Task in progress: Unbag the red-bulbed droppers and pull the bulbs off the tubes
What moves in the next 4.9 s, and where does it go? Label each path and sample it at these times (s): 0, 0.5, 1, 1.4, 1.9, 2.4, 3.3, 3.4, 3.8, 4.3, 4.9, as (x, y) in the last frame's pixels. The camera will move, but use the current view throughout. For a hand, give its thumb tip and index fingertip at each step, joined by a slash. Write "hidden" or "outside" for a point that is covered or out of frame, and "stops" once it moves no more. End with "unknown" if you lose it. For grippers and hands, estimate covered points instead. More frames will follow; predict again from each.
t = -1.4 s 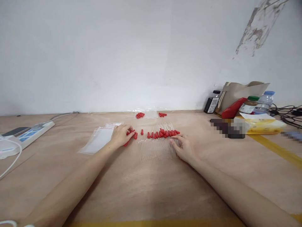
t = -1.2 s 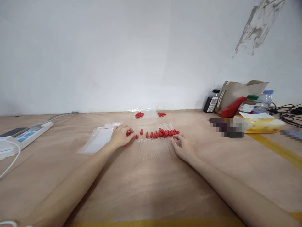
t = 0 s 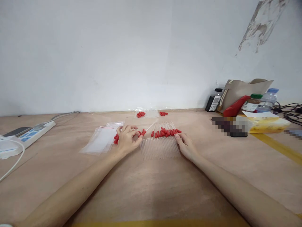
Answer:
red rubber bulb: (143, 134) (145, 147) (151, 150) (152, 155) (150, 155) (119, 123) (129, 126) (131, 127) (127, 125) hidden hidden
clear glass dropper tube: (151, 127) (158, 146) (162, 151) (161, 154) (160, 154) (177, 138) hidden hidden hidden hidden hidden
red rubber bulb: (152, 134) (152, 134) (152, 134) (152, 134) (152, 134) (152, 134) (152, 134) (152, 134) (152, 134) (152, 134) (145, 143)
left hand: (140, 136)/(139, 137) (143, 147)/(142, 148) (148, 151)/(148, 150) (152, 155)/(153, 155) (143, 152)/(148, 155) (120, 126)/(122, 122) (129, 127)/(127, 126) (131, 128)/(129, 127) (133, 124)/(131, 126) (155, 132)/(150, 135) (144, 144)/(143, 146)
right hand: (177, 135)/(174, 138) (180, 133)/(177, 133) (166, 153)/(161, 151) (165, 155)/(163, 156) (166, 154)/(166, 156) (178, 139)/(178, 142) (177, 142)/(175, 137) (177, 142)/(175, 137) (176, 141)/(175, 138) (177, 140)/(177, 137) (181, 137)/(178, 129)

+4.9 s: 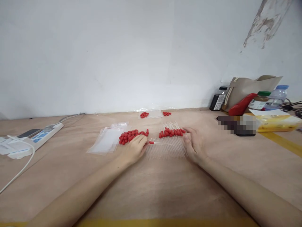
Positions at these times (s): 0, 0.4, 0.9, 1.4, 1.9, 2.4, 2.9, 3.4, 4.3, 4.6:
red rubber bulb: (150, 143) (155, 148) (156, 155) (155, 157) (125, 127) (125, 130) hidden hidden hidden hidden
clear glass dropper tube: (161, 144) (165, 149) (164, 157) (163, 157) (176, 143) (172, 147) hidden hidden hidden hidden
red rubber bulb: hidden hidden hidden hidden (160, 135) (160, 135) (160, 135) (161, 134) (148, 139) (144, 143)
clear glass dropper tube: hidden hidden hidden hidden hidden hidden hidden hidden (155, 130) (155, 140)
left hand: (149, 143)/(148, 146) (153, 152)/(155, 149) (156, 156)/(154, 157) (153, 158)/(151, 160) (124, 128)/(127, 126) (125, 129)/(123, 130) (122, 125)/(121, 126) (165, 137)/(157, 136) (149, 141)/(147, 142) (143, 145)/(142, 144)
right hand: (185, 137)/(183, 128) (169, 152)/(165, 149) (168, 156)/(168, 158) (168, 157)/(169, 159) (175, 143)/(171, 142) (169, 151)/(169, 144) (177, 138)/(176, 140) (184, 135)/(184, 137) (181, 139)/(180, 141) (182, 138)/(181, 140)

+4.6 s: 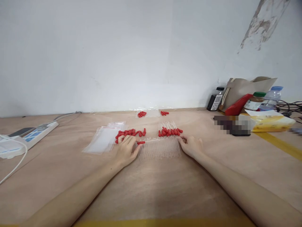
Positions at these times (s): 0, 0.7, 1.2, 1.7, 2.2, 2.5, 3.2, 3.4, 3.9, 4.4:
red rubber bulb: (141, 143) (145, 145) (150, 149) (151, 155) (129, 140) (134, 142) (135, 142) (134, 142) (133, 141) (133, 131)
clear glass dropper tube: (152, 140) (157, 145) (160, 150) (159, 155) (166, 142) (166, 142) (163, 147) (166, 146) hidden hidden
left hand: (140, 144)/(139, 144) (144, 147)/(143, 147) (150, 151)/(151, 147) (150, 155)/(150, 155) (132, 141)/(128, 148) (137, 143)/(132, 149) (140, 145)/(135, 148) (140, 145)/(135, 147) (137, 142)/(132, 146) (137, 133)/(136, 131)
right hand: (179, 137)/(179, 140) (167, 149)/(164, 143) (161, 151)/(159, 149) (162, 156)/(163, 157) (171, 144)/(169, 144) (171, 144)/(166, 143) (159, 157)/(161, 147) (165, 145)/(166, 140) (179, 137)/(181, 140) (177, 137)/(179, 140)

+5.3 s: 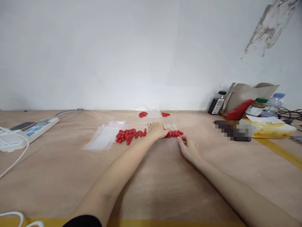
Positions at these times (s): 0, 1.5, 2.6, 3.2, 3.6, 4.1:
red rubber bulb: hidden (146, 152) (149, 161) (116, 125) (122, 126) (124, 126)
clear glass dropper tube: hidden (161, 152) (157, 161) (174, 139) (174, 145) (168, 148)
left hand: (171, 128)/(164, 132) (143, 154)/(143, 153) (148, 161)/(149, 161) (117, 127)/(118, 124) (122, 130)/(121, 128) (122, 129)/(122, 127)
right hand: (179, 138)/(179, 140) (179, 138)/(176, 139) (161, 162)/(161, 162) (175, 140)/(172, 140) (174, 145)/(170, 143) (168, 155)/(167, 140)

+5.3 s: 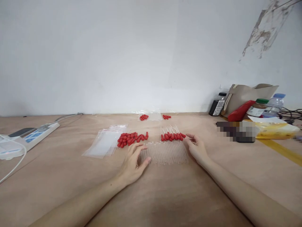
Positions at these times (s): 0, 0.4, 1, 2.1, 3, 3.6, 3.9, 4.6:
red rubber bulb: (183, 135) (182, 134) (182, 128) (162, 166) (178, 142) (146, 132) (147, 134) hidden
clear glass dropper tube: hidden (177, 129) (176, 123) (155, 165) (139, 147) hidden hidden hidden
left hand: (147, 157)/(148, 148) (149, 154)/(150, 144) (142, 147)/(145, 143) (151, 164)/(154, 165) (132, 155)/(141, 147) (138, 155)/(142, 147) (137, 155)/(141, 147) (134, 151)/(139, 146)
right hand: (187, 137)/(186, 134) (181, 134)/(183, 133) (180, 130)/(182, 126) (168, 166)/(164, 166) (179, 146)/(179, 145) (148, 133)/(148, 131) (152, 132)/(154, 131) (180, 135)/(183, 138)

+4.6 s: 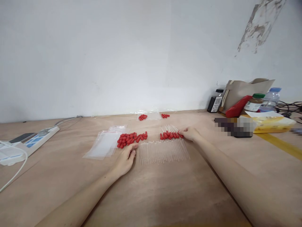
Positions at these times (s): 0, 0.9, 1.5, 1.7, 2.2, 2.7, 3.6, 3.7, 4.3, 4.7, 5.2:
red rubber bulb: (181, 134) (173, 125) (160, 166) (168, 160) (183, 137) (146, 131) hidden hidden hidden hidden hidden
clear glass dropper tube: hidden (166, 117) (153, 166) (148, 161) (137, 144) hidden hidden hidden hidden hidden hidden
red rubber bulb: hidden hidden (182, 134) (182, 134) (182, 134) (182, 134) (182, 134) (182, 133) (162, 158) (157, 161) (158, 165)
clear glass dropper tube: hidden hidden (176, 128) (176, 128) (176, 128) (176, 128) (176, 129) (177, 129) (150, 159) (152, 162) (152, 165)
left hand: (134, 151)/(139, 146) (136, 147)/(138, 139) (151, 166)/(152, 166) (142, 161)/(144, 161) (130, 155)/(138, 143) (138, 155)/(141, 149) (135, 152)/(139, 148) (135, 152)/(139, 149) (146, 160)/(148, 151) (149, 163)/(153, 161) (148, 166)/(150, 166)
right hand: (179, 133)/(183, 136) (175, 127)/(175, 127) (166, 165)/(162, 165) (172, 160)/(168, 160) (181, 139)/(182, 136) (148, 131)/(149, 131) (180, 134)/(183, 136) (181, 132)/(184, 135) (165, 159)/(163, 159) (163, 161)/(159, 159) (165, 164)/(162, 165)

